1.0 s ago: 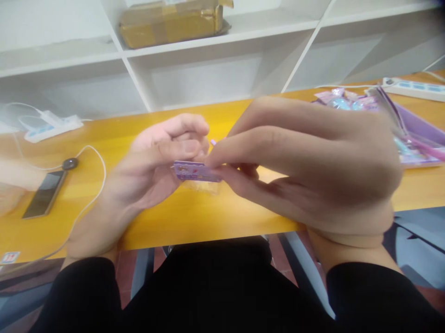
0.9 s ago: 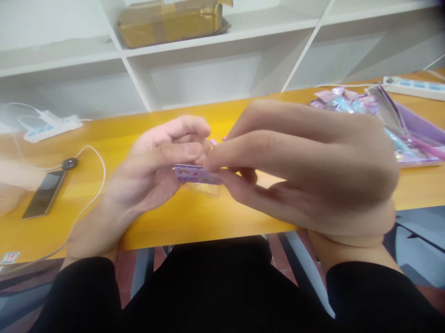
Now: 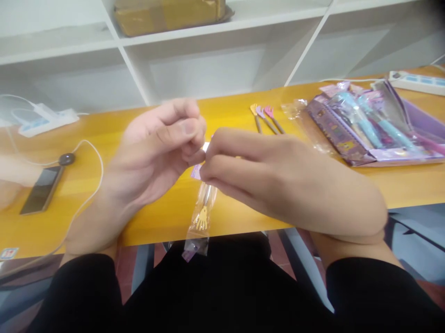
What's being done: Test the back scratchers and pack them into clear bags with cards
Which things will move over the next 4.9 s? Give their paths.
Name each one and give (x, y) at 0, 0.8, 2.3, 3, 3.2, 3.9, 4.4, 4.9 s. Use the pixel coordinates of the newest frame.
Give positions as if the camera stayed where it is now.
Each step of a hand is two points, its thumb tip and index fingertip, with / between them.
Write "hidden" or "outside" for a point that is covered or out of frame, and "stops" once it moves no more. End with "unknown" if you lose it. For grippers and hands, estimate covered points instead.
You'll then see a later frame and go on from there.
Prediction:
small purple printed card: (189, 253) (189, 253) (213, 290) (289, 159) (229, 141) (202, 165) (204, 166) (209, 162)
yellow back scratcher in clear bag: (204, 205) (204, 205) (206, 198) (179, 183) (174, 200) (174, 208) (175, 211) (173, 214)
left hand: (207, 119)/(194, 125) (199, 100)/(189, 110) (190, 240)/(215, 218) (191, 184)/(198, 181) (199, 179)/(201, 164) (202, 181)/(201, 168) (202, 187)/(203, 177) (200, 192)/(205, 165)

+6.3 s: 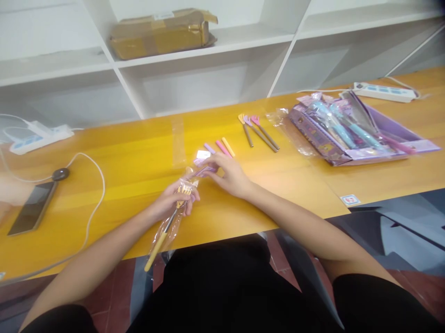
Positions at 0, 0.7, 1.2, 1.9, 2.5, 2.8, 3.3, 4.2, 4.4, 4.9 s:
small purple printed card: (203, 169) (206, 169) (201, 165) (198, 182) (199, 167) (198, 171) (197, 174) stops
left hand: (193, 195)/(198, 177) (192, 197)/(198, 172) (194, 198)/(200, 177) (194, 198)/(202, 180) (193, 198)/(201, 177) (193, 197)/(200, 186) (193, 199)/(198, 187) (193, 198)/(198, 188) (194, 198)/(198, 190) (194, 198)/(196, 193)
right hand: (204, 171)/(200, 166) (204, 169)/(212, 167) (205, 169)/(213, 165) (205, 182)/(210, 185) (203, 171)/(207, 167) (204, 173)/(204, 169) (203, 175)/(203, 171) (203, 177)/(200, 171) (204, 174)/(205, 171) (203, 174)/(204, 172)

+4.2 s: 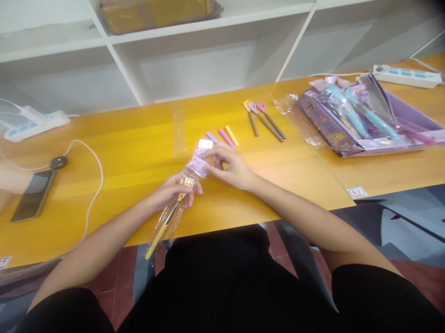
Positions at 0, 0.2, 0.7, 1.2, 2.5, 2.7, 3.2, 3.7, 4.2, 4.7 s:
small purple printed card: (199, 166) (199, 165) (198, 166) (196, 168) (195, 170) (195, 170) (194, 171) (194, 170) (197, 172) (200, 177)
left hand: (194, 188)/(198, 178) (195, 189)/(198, 180) (194, 189)/(197, 184) (194, 189)/(197, 185) (195, 190)/(197, 187) (195, 190)/(197, 186) (195, 190)/(200, 181) (195, 190)/(199, 180) (198, 193)/(200, 188) (203, 199)/(204, 197)
right hand: (204, 166)/(202, 161) (205, 163)/(206, 160) (205, 164)/(205, 162) (201, 162)/(206, 166) (206, 161)/(204, 154) (205, 162)/(206, 159) (201, 173)/(201, 174) (200, 173)/(200, 173) (196, 174)/(197, 169) (193, 174)/(199, 177)

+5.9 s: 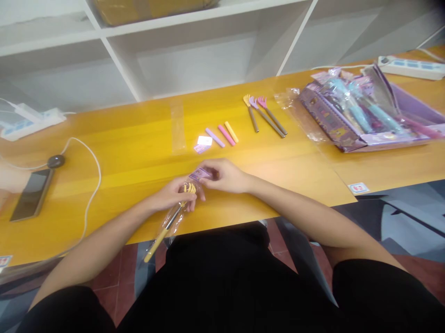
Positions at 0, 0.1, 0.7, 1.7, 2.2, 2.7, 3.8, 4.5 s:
small purple printed card: (200, 175) (200, 174) (201, 172) (219, 136) hidden hidden hidden hidden
yellow back scratcher in clear bag: (174, 216) (174, 216) (174, 216) (194, 180) (438, 6) (397, 59) (365, 99) (365, 99)
telescopic back scratcher with yellow claw: (251, 114) (251, 114) (251, 114) (251, 114) (251, 114) (251, 114) (250, 104) (231, 122)
left hand: (200, 197)/(201, 193) (201, 197)/(202, 193) (201, 197)/(203, 194) (200, 185)/(199, 193) (195, 188)/(208, 201) (201, 188)/(209, 198) (202, 192)/(207, 200) (202, 192)/(207, 200)
right hand: (199, 181)/(197, 177) (198, 180)/(197, 178) (193, 178)/(197, 176) (202, 167)/(200, 162) (396, 36)/(381, 87) unknown

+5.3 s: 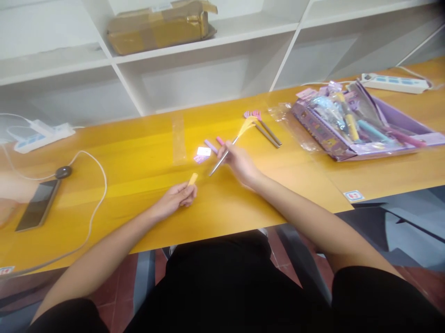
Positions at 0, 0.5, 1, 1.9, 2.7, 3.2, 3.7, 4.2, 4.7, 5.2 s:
telescopic back scratcher with yellow claw: (226, 143) (224, 153) (225, 154) (227, 156) (222, 156) (216, 160) (212, 165) (210, 170) (203, 184) (203, 182)
yellow handle grip: (191, 183) (193, 185) (189, 182) (188, 183) (181, 182) (177, 182) (176, 186) (177, 187) (182, 193) (183, 191)
left hand: (194, 185)/(192, 197) (192, 184)/(202, 186) (190, 183)/(197, 174) (189, 183)/(196, 175) (187, 181)/(190, 173) (185, 180)/(189, 173) (186, 184)/(189, 177) (187, 185)/(189, 179) (195, 191)/(195, 185) (193, 190)/(195, 183)

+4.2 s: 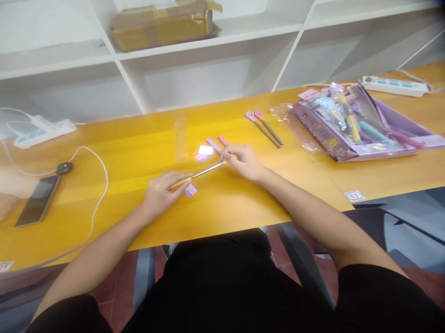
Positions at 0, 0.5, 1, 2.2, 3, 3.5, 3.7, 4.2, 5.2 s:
telescopic back scratcher with yellow claw: (214, 166) (206, 181) (207, 179) (201, 177) (201, 165) (199, 167) (197, 164) (194, 149) (225, 141)
yellow handle grip: (181, 183) (186, 189) (186, 187) (183, 181) (166, 170) (169, 173) (163, 171) (145, 159) (147, 163)
left hand: (189, 183)/(191, 177) (197, 188)/(197, 183) (195, 187)/(197, 180) (183, 182)/(185, 179) (168, 172)/(169, 169) (169, 174)/(172, 171) (167, 172)/(167, 169) (152, 161)/(151, 160) (152, 164)/(153, 160)
right hand: (220, 154)/(222, 164) (207, 172)/(215, 181) (211, 174)/(215, 179) (211, 174)/(214, 174) (219, 165)/(217, 163) (218, 163)/(208, 164) (221, 160)/(209, 162) (237, 139)/(230, 144) (295, 128)/(283, 120)

